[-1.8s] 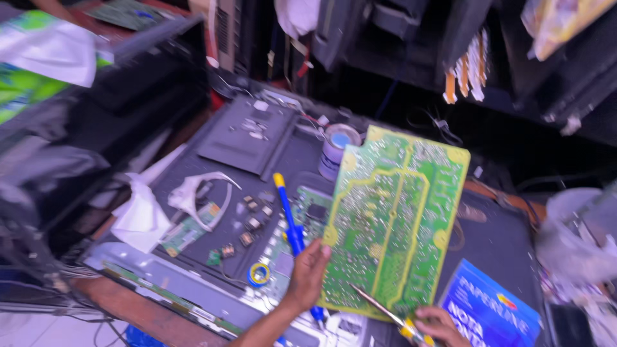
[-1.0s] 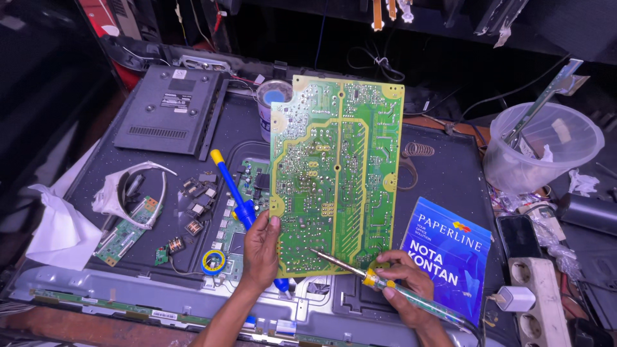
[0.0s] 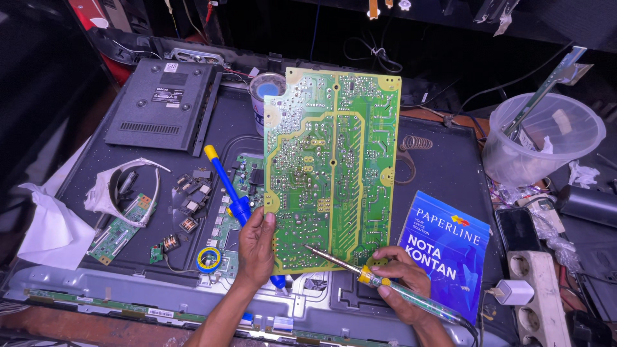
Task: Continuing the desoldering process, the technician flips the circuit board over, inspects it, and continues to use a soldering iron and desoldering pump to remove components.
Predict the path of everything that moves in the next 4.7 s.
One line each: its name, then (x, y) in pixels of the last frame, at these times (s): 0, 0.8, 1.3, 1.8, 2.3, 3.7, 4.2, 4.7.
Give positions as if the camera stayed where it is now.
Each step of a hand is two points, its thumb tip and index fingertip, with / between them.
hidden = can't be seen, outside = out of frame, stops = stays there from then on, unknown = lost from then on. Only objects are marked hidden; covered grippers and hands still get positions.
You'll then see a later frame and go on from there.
large green circuit board: (331, 171) (329, 173) (328, 173) (329, 176) (338, 176) (344, 175) (316, 185) (328, 177)
soldering iron with yellow collar: (373, 279) (372, 280) (373, 281) (373, 282) (376, 265) (379, 249) (391, 245) (405, 240)
left hand: (271, 216)/(281, 217) (271, 217)/(273, 231) (270, 216)/(278, 222) (271, 218)/(281, 204) (268, 217)/(272, 234) (265, 220)/(277, 224) (269, 221)/(271, 238) (212, 248)/(233, 232)
right hand: (381, 287)/(376, 270) (380, 287)/(375, 270) (381, 289)/(376, 273) (382, 293)/(377, 274) (389, 271)/(390, 262) (401, 253)/(402, 239) unknown

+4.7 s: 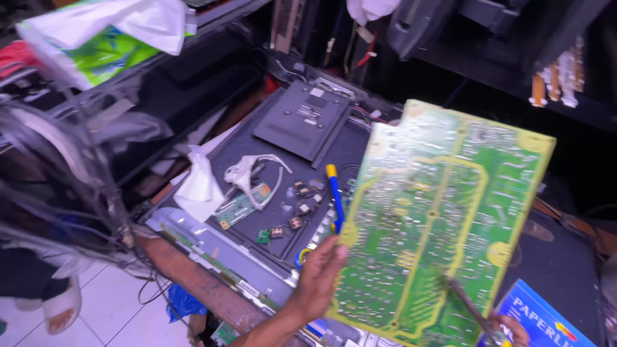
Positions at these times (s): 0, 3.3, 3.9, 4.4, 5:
large green circuit board: (434, 227) (404, 265) (414, 251) (393, 257) (404, 242)
soldering iron with yellow collar: (482, 321) hidden hidden (438, 331) (469, 346)
left hand: (346, 248)/(361, 241) (315, 295)/(315, 275) (335, 277)/(334, 261) (327, 279)/(334, 265) (334, 255)/(342, 254)

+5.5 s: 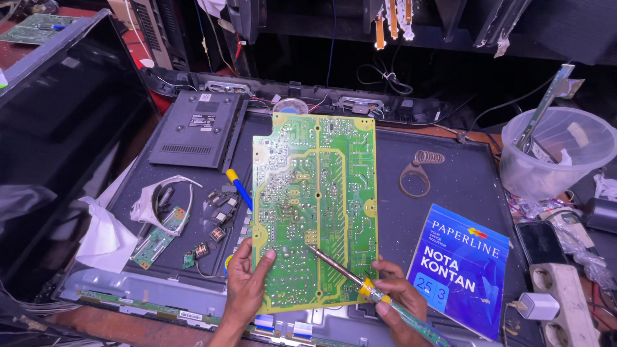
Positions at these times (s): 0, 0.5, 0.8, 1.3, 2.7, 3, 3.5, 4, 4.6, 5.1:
soldering iron with yellow collar: (373, 292) (364, 290) (362, 289) (360, 290) (356, 304) (354, 302) (354, 304) (354, 303) (358, 305) (366, 299)
left hand: (273, 253)/(266, 251) (279, 258)/(269, 260) (279, 259)/(266, 268) (277, 262)/(270, 254) (267, 256)/(256, 238) (270, 255)/(263, 256) (271, 255)/(267, 252) (270, 256)/(262, 256) (269, 257)/(262, 249) (266, 256)/(260, 248)
right hand: (378, 303)/(376, 286) (367, 302)/(367, 282) (365, 301)/(366, 281) (364, 303)/(364, 282) (360, 317)/(361, 297) (358, 316)/(358, 296) (358, 316)/(357, 297) (359, 316)/(357, 297) (363, 317)/(362, 298) (371, 311)/(370, 293)

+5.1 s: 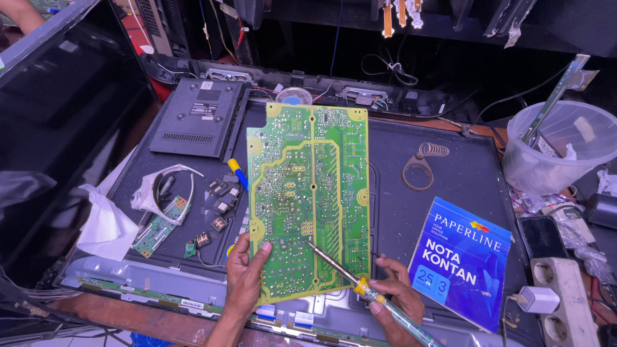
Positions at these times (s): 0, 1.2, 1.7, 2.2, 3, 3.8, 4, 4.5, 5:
large green circuit board: (310, 202) (314, 205) (311, 210) (370, 237) (341, 233) stops
soldering iron with yellow collar: (367, 290) (363, 289) (369, 295) (438, 264) (412, 264) (410, 260) (412, 257) (408, 261) (404, 262)
small copper-coloured component: (202, 241) (202, 241) (202, 241) (202, 241) (202, 241) (202, 241) (199, 241) (205, 240) (217, 225)
left hand: (268, 247)/(262, 239) (269, 249)/(261, 244) (265, 253)/(251, 235) (317, 282)/(322, 269) (292, 252)/(293, 243) (246, 258)/(239, 235) (203, 253)/(187, 233) (211, 244)/(196, 236) (221, 232)/(209, 214)
right hand: (373, 302)/(372, 284) (368, 299)/(366, 283) (374, 305)/(374, 285) (442, 286)/(454, 267) (413, 283)/(422, 262) (405, 290)/(418, 258) (410, 284)/(424, 258) (406, 280)/(422, 258) (401, 281)/(413, 260)

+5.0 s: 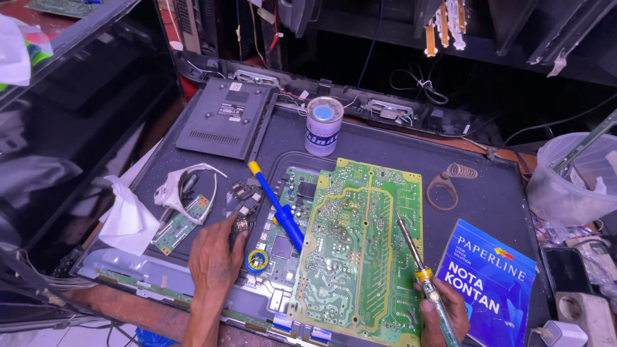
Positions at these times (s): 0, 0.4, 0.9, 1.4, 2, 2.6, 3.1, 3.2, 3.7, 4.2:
large green circuit board: (361, 249) (361, 249) (364, 246) (376, 229) (378, 231) (372, 217) (374, 222) stops
soldering iron with yellow collar: (426, 280) (423, 283) (423, 284) (439, 300) (439, 295) (405, 309) (397, 304) stops
left hand: (244, 233)/(233, 214) (262, 239)/(250, 217) (331, 265)/(306, 234) (328, 271)/(311, 247) (320, 252)/(316, 241) (320, 243)/(316, 234) stops
right hand: (422, 300)/(435, 280) (419, 301)/(429, 282) (409, 301)/(428, 283) (413, 326)/(450, 309) (424, 318)/(448, 299) (407, 329)/(412, 307) (402, 323)/(404, 302) stops

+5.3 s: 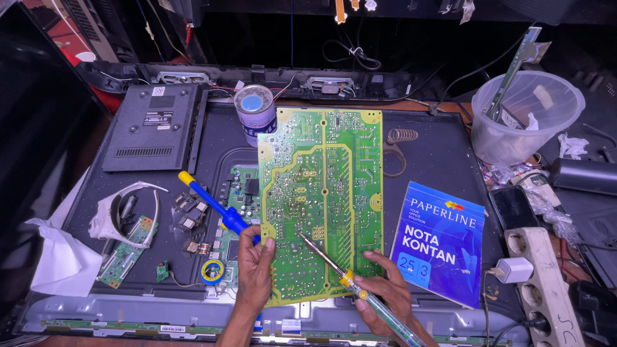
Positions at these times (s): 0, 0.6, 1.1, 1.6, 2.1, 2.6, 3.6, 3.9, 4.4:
soldering iron with yellow collar: (354, 284) (357, 284) (353, 284) (353, 284) (351, 285) (353, 287) (356, 283) (352, 281) (368, 277)
right hand: (361, 300)/(359, 280) (364, 301)/(362, 281) (360, 299)/(358, 281) (361, 300)/(358, 280) (358, 301)/(356, 281) (361, 304)/(358, 283) (361, 299)/(362, 278) (357, 298)/(357, 278) (372, 295)/(373, 273)

